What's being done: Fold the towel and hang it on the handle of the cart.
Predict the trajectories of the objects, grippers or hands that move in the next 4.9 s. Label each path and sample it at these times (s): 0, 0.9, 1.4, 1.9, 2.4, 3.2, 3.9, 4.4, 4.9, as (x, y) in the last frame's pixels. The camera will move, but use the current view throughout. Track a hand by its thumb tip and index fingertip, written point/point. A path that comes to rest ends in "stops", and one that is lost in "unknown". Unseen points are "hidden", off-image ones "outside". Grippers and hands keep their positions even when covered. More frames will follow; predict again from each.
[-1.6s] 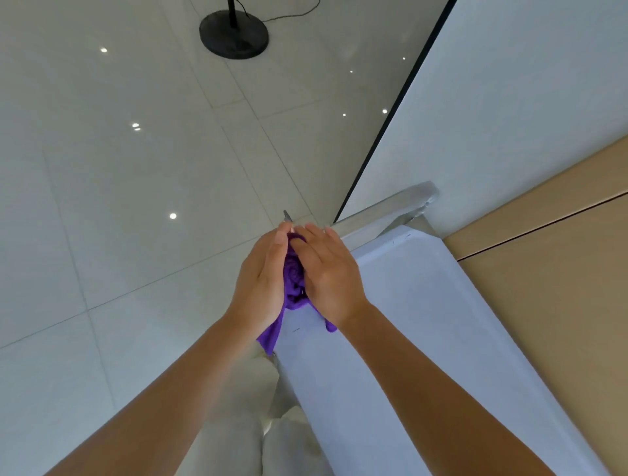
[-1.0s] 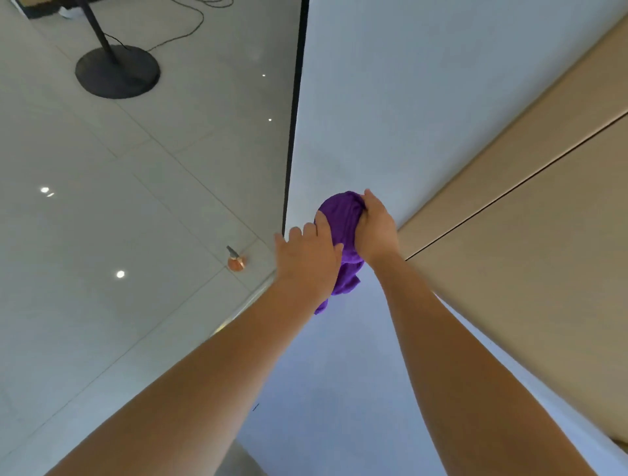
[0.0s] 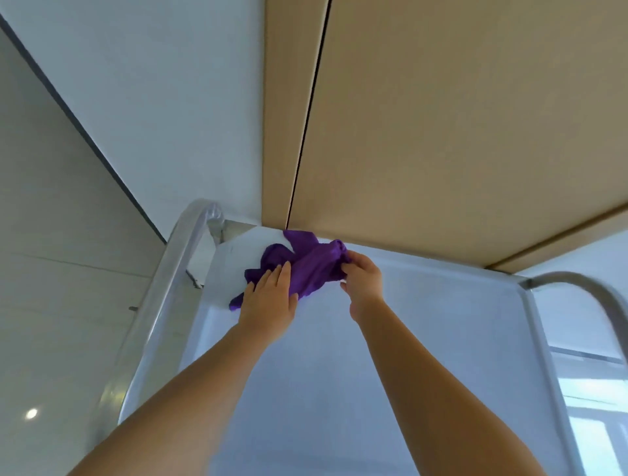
purple towel: (302, 267) outside outside outside (589, 333) outside outside outside outside
left hand: (296, 288)/(284, 257) outside (608, 428)/(594, 392) (552, 409)/(541, 387) (536, 389)/(512, 345) (525, 399)/(511, 352) outside/(542, 440) outside/(554, 449) outside
right hand: (346, 272)/(339, 254) outside outside outside (578, 292)/(581, 274) outside outside outside outside

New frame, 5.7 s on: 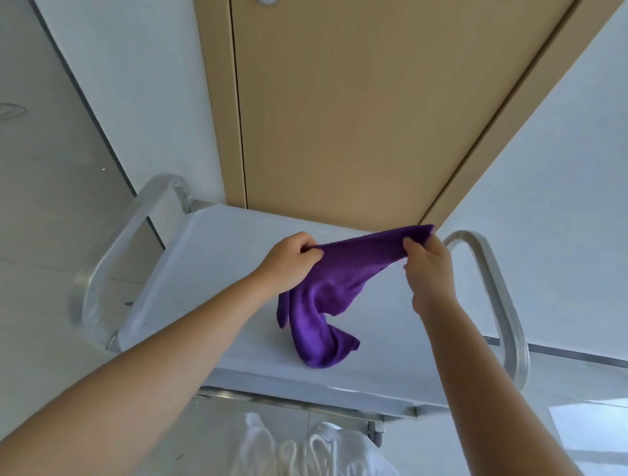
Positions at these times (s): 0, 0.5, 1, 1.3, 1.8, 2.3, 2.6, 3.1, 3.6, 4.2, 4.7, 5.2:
purple towel: (334, 280) (323, 249) (347, 258) (349, 257) (354, 191) (304, 300) (312, 285) (315, 282) (322, 283) (309, 283) (321, 292) (320, 331)
left hand: (317, 250)/(320, 256) (294, 190)/(291, 205) (284, 249)/(279, 255) (271, 218)/(266, 228) (265, 120)/(267, 118) (220, 319)/(220, 324) (240, 257)/(244, 258) (257, 239)/(260, 239) (281, 251)/(282, 237) (363, 323)/(376, 315) (345, 348)/(361, 351) (295, 397)/(305, 388)
right hand: (410, 239)/(399, 238) (393, 214)/(385, 218) (433, 187)/(430, 192) (451, 195)/(447, 205) (478, 203)/(475, 197) (387, 336)/(378, 341) (400, 291)/(392, 292) (391, 270)/(385, 275) (383, 268)/(388, 262) (381, 273)/(382, 275) (403, 327)/(403, 326) (374, 409)/(363, 403)

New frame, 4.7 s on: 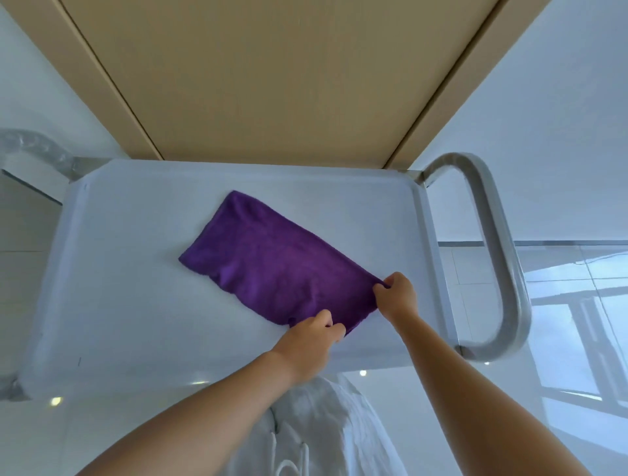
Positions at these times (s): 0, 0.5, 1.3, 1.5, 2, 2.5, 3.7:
purple towel: (280, 265) (284, 323) (276, 313) (271, 287) (274, 270) (280, 251) (504, 253)
left hand: (317, 335)/(336, 331) (264, 407)/(275, 393) (222, 334)/(219, 333) (215, 268)/(215, 269) (218, 238)/(215, 239) (242, 225)/(236, 214) (490, 248)/(484, 219)
right hand: (382, 288)/(383, 287) (356, 393)/(343, 386) (337, 327)/(337, 325) (321, 254)/(320, 254) (294, 222)/(302, 214) (323, 224)/(322, 221) (528, 298)/(525, 304)

